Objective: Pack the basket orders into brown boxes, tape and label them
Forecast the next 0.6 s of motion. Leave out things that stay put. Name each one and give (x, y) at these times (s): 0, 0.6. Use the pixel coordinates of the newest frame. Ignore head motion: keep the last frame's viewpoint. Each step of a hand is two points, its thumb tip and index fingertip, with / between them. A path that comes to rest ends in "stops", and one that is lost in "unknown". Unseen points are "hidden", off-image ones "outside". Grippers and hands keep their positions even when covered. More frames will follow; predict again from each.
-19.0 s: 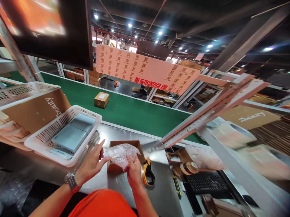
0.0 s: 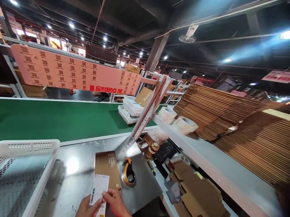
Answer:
white shipping label: (100, 193) (97, 183)
left hand: (104, 198)/(105, 201) (103, 190)/(102, 197)
right hand: (104, 193)/(99, 197) (108, 197)/(103, 201)

